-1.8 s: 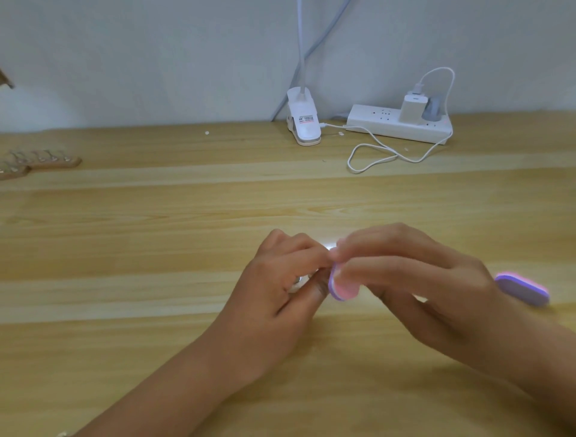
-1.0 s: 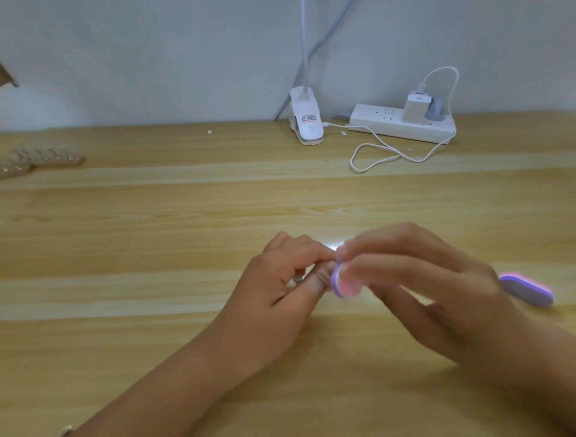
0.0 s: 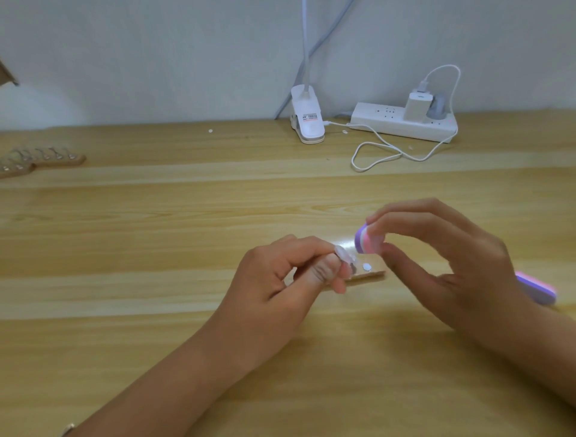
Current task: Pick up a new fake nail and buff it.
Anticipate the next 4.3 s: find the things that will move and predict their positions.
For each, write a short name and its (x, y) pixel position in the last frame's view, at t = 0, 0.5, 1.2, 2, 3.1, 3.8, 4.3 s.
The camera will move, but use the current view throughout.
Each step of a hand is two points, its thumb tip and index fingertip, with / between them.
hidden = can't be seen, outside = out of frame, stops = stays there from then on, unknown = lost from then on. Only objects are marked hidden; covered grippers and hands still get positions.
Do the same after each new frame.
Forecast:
pink and purple nail buffer block: (369, 239) (357, 265) (351, 270) (353, 267) (343, 282) (350, 270) (348, 269)
left hand: (339, 254)/(354, 276) (342, 259)/(357, 282) (337, 256)/(346, 289) (338, 263)/(347, 296) (333, 261)/(325, 301) (329, 262)/(320, 297) (333, 261)/(321, 295)
right hand: (382, 239)/(371, 229) (370, 259)/(361, 253) (369, 261)/(351, 256) (368, 265)/(359, 251) (362, 275)/(341, 270) (368, 265)/(349, 262) (366, 265)/(349, 260)

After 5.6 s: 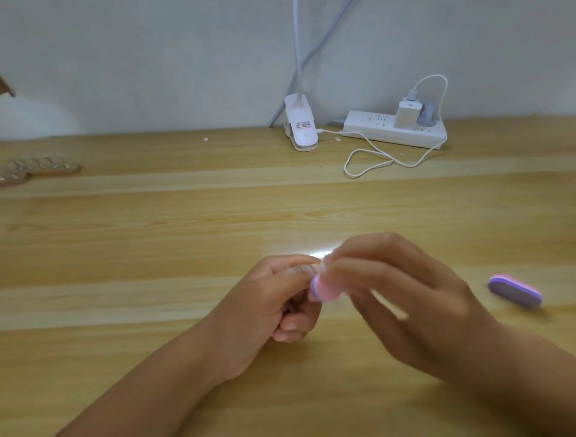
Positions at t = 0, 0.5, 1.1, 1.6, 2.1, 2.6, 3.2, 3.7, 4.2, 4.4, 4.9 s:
pink and purple nail buffer block: (325, 287) (339, 264) (366, 226) (337, 278) (329, 292) (345, 267) (342, 275) (345, 263) (331, 282) (362, 241) (339, 265)
fake nail on metal peg: hidden hidden (342, 270) hidden hidden hidden hidden (325, 259) (326, 259) stops
left hand: (323, 268)/(313, 303) (328, 269)/(320, 302) (341, 272)/(345, 302) (343, 275)/(352, 271) (331, 281)/(350, 286) (337, 274)/(348, 277) (326, 268)/(343, 278) (322, 265)/(336, 278) (322, 264)/(340, 279) (321, 266)/(336, 281) (329, 271)/(348, 273)
right hand: (355, 270)/(329, 268) (358, 258)/(336, 254) (374, 228)/(364, 217) (366, 265)/(336, 255) (367, 268)/(325, 274) (371, 255)/(343, 254) (365, 260)/(339, 259) (370, 257)/(345, 253) (362, 268)/(335, 264) (376, 240)/(358, 226) (367, 256)/(341, 243)

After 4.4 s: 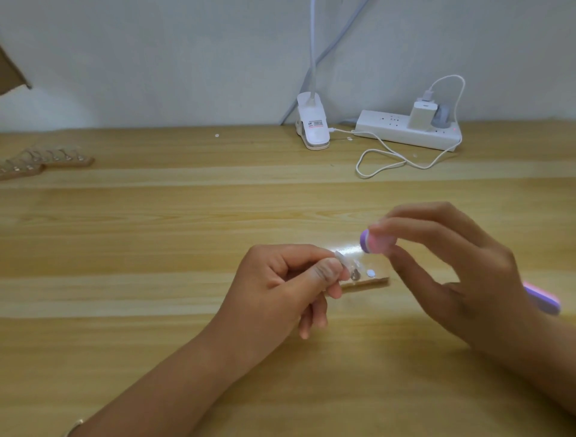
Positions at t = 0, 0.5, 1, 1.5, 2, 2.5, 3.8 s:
pink and purple nail buffer block: (377, 241) (352, 265) (366, 263) (361, 262) (368, 268) (373, 248) (368, 268)
fake nail on metal peg: (343, 259) (344, 260) (345, 261) (340, 259) (350, 267) (353, 268) (351, 280)
left hand: (336, 265)/(350, 281) (343, 271)/(363, 273) (347, 275)/(357, 266) (333, 263)/(349, 279) (345, 268)/(359, 300) (343, 268)/(355, 304) (351, 276)/(343, 316)
right hand: (391, 241)/(374, 227) (381, 257)/(355, 243) (383, 258)/(361, 247) (381, 255)/(361, 249) (381, 262)/(367, 247) (388, 248)/(370, 236) (386, 258)/(357, 246)

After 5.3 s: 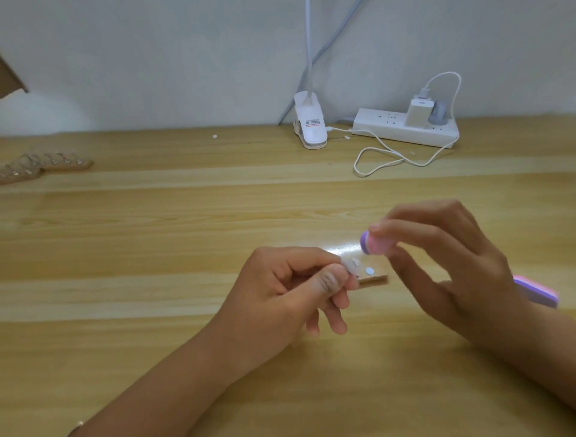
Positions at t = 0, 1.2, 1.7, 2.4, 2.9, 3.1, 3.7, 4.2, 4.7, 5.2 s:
pink and purple nail buffer block: (377, 241) (358, 263) (362, 260) (346, 297) (352, 281) (366, 260) (366, 257) (354, 278) (376, 248) (365, 264)
fake nail on metal peg: (350, 267) hidden hidden (344, 260) (341, 258) (342, 258) (344, 260) (347, 263) (350, 266) (343, 267)
left hand: (339, 268)/(354, 285) (344, 276)/(359, 270) (344, 275)/(360, 275) (339, 268)/(359, 275) (338, 263)/(354, 284) (335, 262)/(351, 286) (339, 259)/(354, 291) (343, 263)/(364, 296) (341, 264)/(356, 302) (344, 263)/(333, 305)
right hand: (392, 240)/(372, 225) (384, 251)/(355, 243) (387, 254)/(357, 250) (379, 272)/(346, 274) (380, 266)/(352, 264) (390, 251)/(366, 247) (390, 251)/(367, 246) (379, 268)/(358, 264) (393, 246)/(376, 236) (383, 263)/(362, 252)

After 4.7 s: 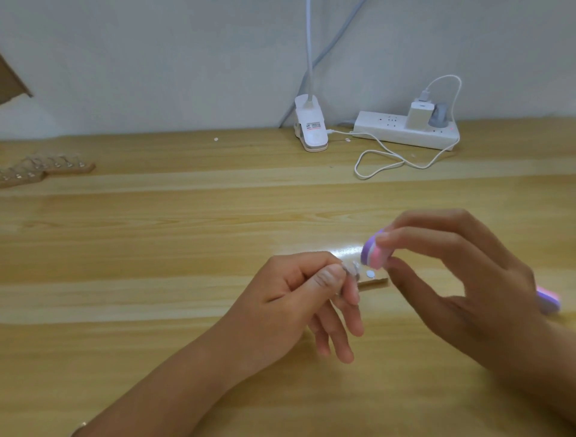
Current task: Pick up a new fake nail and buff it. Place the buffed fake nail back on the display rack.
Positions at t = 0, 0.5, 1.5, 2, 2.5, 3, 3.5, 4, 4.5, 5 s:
pink and purple nail buffer block: (376, 251) (365, 268) (396, 245) stops
fake nail on metal peg: (350, 268) (344, 270) (353, 267) (371, 247) (372, 265) (366, 264) (369, 272) outside hidden hidden
wooden nail display rack: (364, 282) (364, 282) (364, 282) (364, 282) (343, 278) (338, 273) (340, 261) (548, 193) outside outside
left hand: (341, 267)/(357, 305) (345, 266)/(333, 308) (350, 276)/(362, 292) (350, 267)/(361, 259) (330, 293)/(325, 268) (313, 278)/(322, 245) (310, 277)/(318, 237) (434, 216)/(436, 200) outside/(567, 195) (571, 200)/outside
right hand: (393, 249)/(377, 239) (383, 265)/(362, 255) (379, 251)/(369, 227) (374, 249)/(365, 246) (375, 273)/(368, 255) (359, 285)/(362, 267) (367, 288)/(369, 274) (555, 233)/outside outside outside

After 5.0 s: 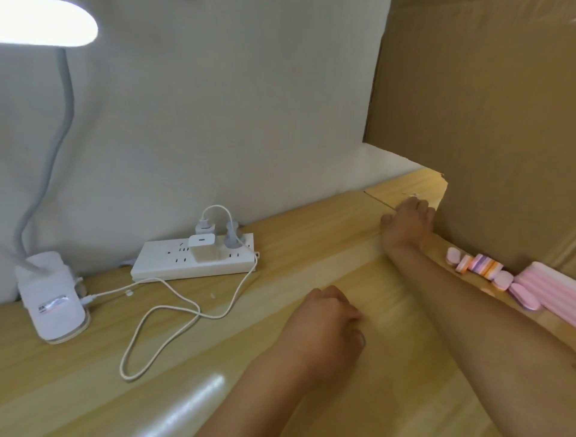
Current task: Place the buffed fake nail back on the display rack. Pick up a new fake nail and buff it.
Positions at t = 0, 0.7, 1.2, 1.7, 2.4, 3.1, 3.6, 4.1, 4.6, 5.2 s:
wooden nail display rack: (413, 198) (365, 315) hidden hidden hidden hidden hidden hidden hidden hidden
left hand: (360, 325)/(367, 306) (184, 368)/(215, 362) outside unknown
right hand: (391, 214)/(407, 208) outside outside unknown

